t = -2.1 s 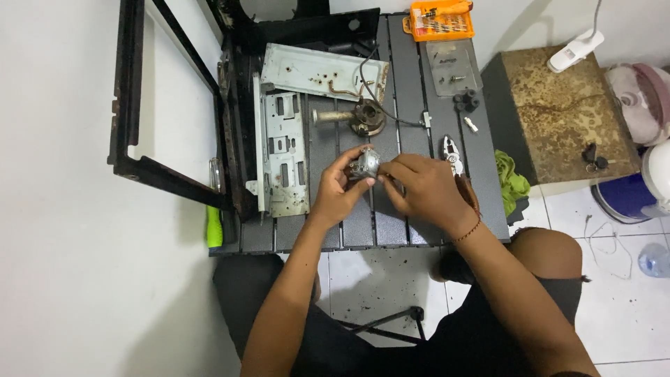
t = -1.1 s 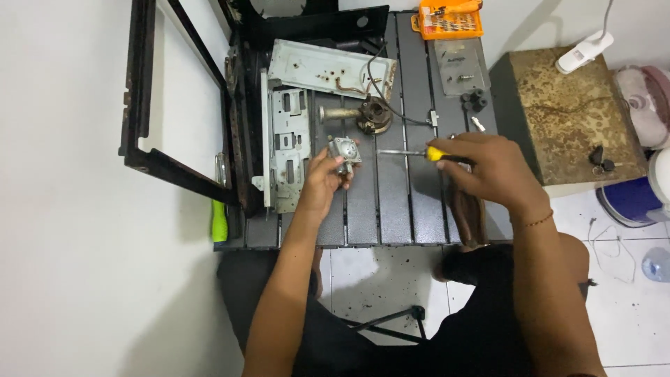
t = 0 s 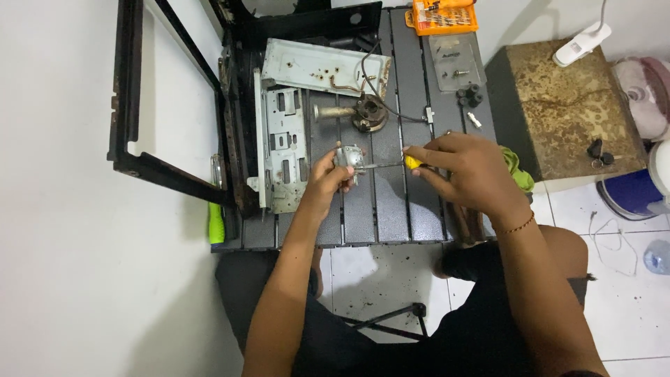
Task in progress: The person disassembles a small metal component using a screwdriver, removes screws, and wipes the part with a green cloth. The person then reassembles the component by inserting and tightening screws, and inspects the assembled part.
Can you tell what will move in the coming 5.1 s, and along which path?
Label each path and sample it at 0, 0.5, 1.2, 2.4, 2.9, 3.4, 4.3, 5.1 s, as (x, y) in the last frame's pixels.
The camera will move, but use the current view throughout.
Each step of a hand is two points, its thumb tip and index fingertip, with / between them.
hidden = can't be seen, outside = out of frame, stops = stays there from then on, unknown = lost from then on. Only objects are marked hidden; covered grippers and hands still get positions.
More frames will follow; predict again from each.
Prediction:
small silver metal gas valve: (350, 159) (351, 158) (346, 154) (345, 153) (346, 152) (343, 149) (341, 150) (338, 153)
yellow and dark green screwdriver: (412, 161) (422, 165) (416, 165) (413, 165) (412, 164) (411, 163) (409, 164) (399, 168)
left hand: (352, 172)/(353, 157) (361, 176)/(350, 152) (359, 170)/(347, 143) (357, 171)/(348, 145) (358, 173)/(348, 146) (356, 170)/(344, 146) (350, 164)/(344, 141) (336, 142)/(341, 150)
right hand: (416, 170)/(405, 153) (435, 175)/(429, 154) (435, 179)/(436, 152) (433, 180)/(434, 163) (429, 174)/(431, 158) (422, 171)/(420, 154) (421, 173)/(418, 157) (415, 173)/(406, 173)

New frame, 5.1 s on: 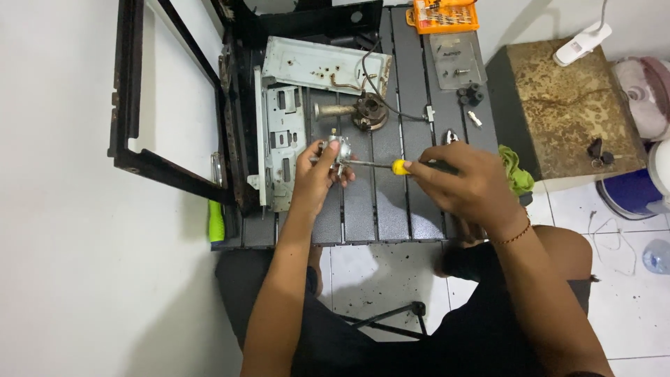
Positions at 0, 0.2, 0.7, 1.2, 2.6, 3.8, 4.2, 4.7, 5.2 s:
small silver metal gas valve: (338, 152) (337, 151) (338, 151) (335, 150) (341, 153) (375, 155) (384, 150) (383, 151) (379, 153)
yellow and dark green screwdriver: (400, 167) (400, 167) (401, 167) (398, 167) (409, 174) (385, 189) stops
left hand: (336, 141)/(342, 148) (338, 144)/(342, 148) (340, 144)/(341, 147) (338, 143)/(339, 146) (353, 154)/(346, 153) (376, 165)/(366, 146) (373, 163)/(367, 149) (374, 164)/(368, 150) (380, 169)/(369, 152)
right hand: (415, 172)/(407, 172) (413, 176)/(407, 163) (416, 178)/(414, 165) (414, 179)/(406, 162) (420, 186)/(414, 171) (387, 173)/(388, 138) (393, 164)/(390, 140) (393, 166)/(395, 135) (388, 169)/(390, 139)

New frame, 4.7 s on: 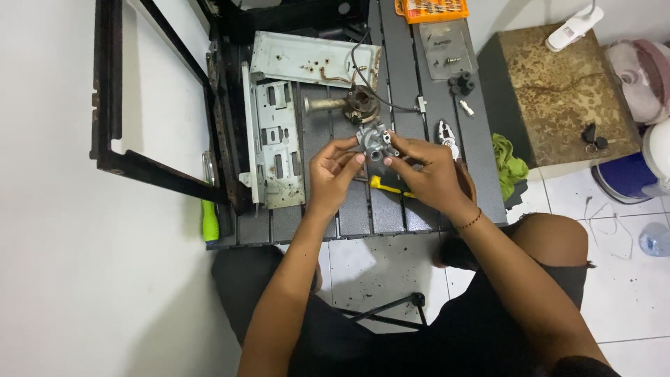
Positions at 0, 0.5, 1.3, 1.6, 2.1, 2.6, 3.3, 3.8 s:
left hand: (366, 157)/(360, 143) (372, 161)/(361, 145) (377, 169)/(365, 139) (375, 172)/(361, 138) (377, 170)/(365, 138) (380, 168)/(369, 140) (379, 178)/(365, 133) (379, 179)/(367, 129)
right hand: (385, 158)/(385, 127) (380, 162)/(380, 132) (381, 159)/(374, 139) (383, 159)/(378, 139) (387, 159)/(380, 138) (386, 156)/(382, 135) (400, 150)/(390, 129) (391, 157)/(394, 130)

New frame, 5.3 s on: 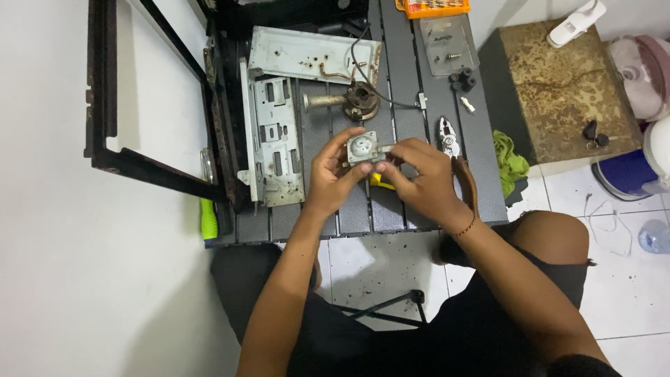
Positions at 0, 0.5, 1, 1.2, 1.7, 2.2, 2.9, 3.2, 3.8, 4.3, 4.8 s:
left hand: (371, 169)/(361, 131) (376, 171)/(363, 136) (379, 172)/(359, 133) (381, 170)/(358, 131) (378, 168)/(357, 131) (360, 156)/(344, 133) (372, 169)/(357, 135) stops
right hand: (373, 160)/(380, 154) (381, 157)/(382, 159) (378, 160)/(383, 178) (376, 158)/(381, 180) (376, 159)/(377, 175) (370, 168)/(370, 136) (373, 169)/(381, 133) (377, 165)/(387, 132) (376, 167)/(384, 134) stops

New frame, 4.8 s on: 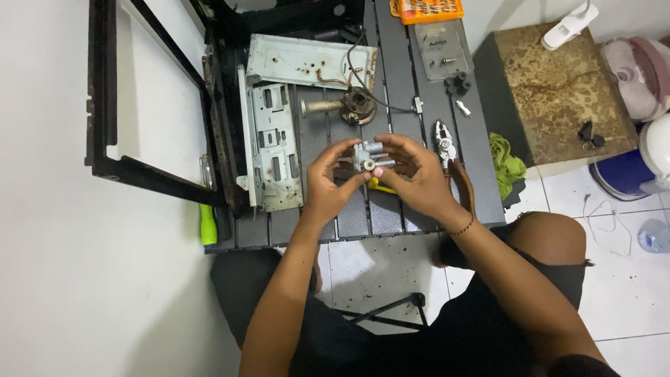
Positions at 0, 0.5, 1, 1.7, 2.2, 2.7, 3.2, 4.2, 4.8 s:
small silver metal gas valve: (368, 157) (366, 156) (360, 159) (365, 162) (363, 166) (362, 165) (349, 155) (359, 160) (359, 162)
right hand: (372, 171)/(377, 137) (376, 169)/(379, 136) (373, 166)/(373, 157) (374, 173)/(378, 167) (371, 177)/(381, 166) (368, 174)/(377, 163) (525, 95)/(525, 87) (442, 139)/(444, 125) (521, 113)/(520, 107)

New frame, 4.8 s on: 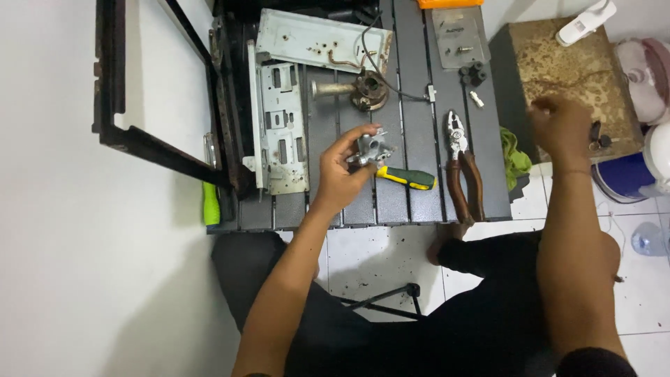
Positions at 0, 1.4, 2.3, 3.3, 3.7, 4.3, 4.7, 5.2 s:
small silver metal gas valve: (371, 150) (359, 156) (355, 148) (351, 170) (357, 176) (362, 175) (356, 177) (370, 173)
green cloth: (514, 158) (383, 159) (426, 137) (405, 171) (385, 177) (396, 194) stops
left hand: (386, 163)/(378, 133) (372, 169)/(373, 144) (345, 144)/(361, 142) (353, 154)/(363, 157) (355, 160)/(362, 171) (359, 162)/(367, 170) (338, 156)/(374, 164) (361, 156)/(368, 175)
right hand: (534, 109)/(533, 102) (360, 195)/(374, 126) (412, 137)/(425, 118) (409, 161)/(397, 140) (371, 180)/(381, 177) (371, 178)/(394, 190) (375, 178)/(386, 195) (383, 175)/(392, 190)

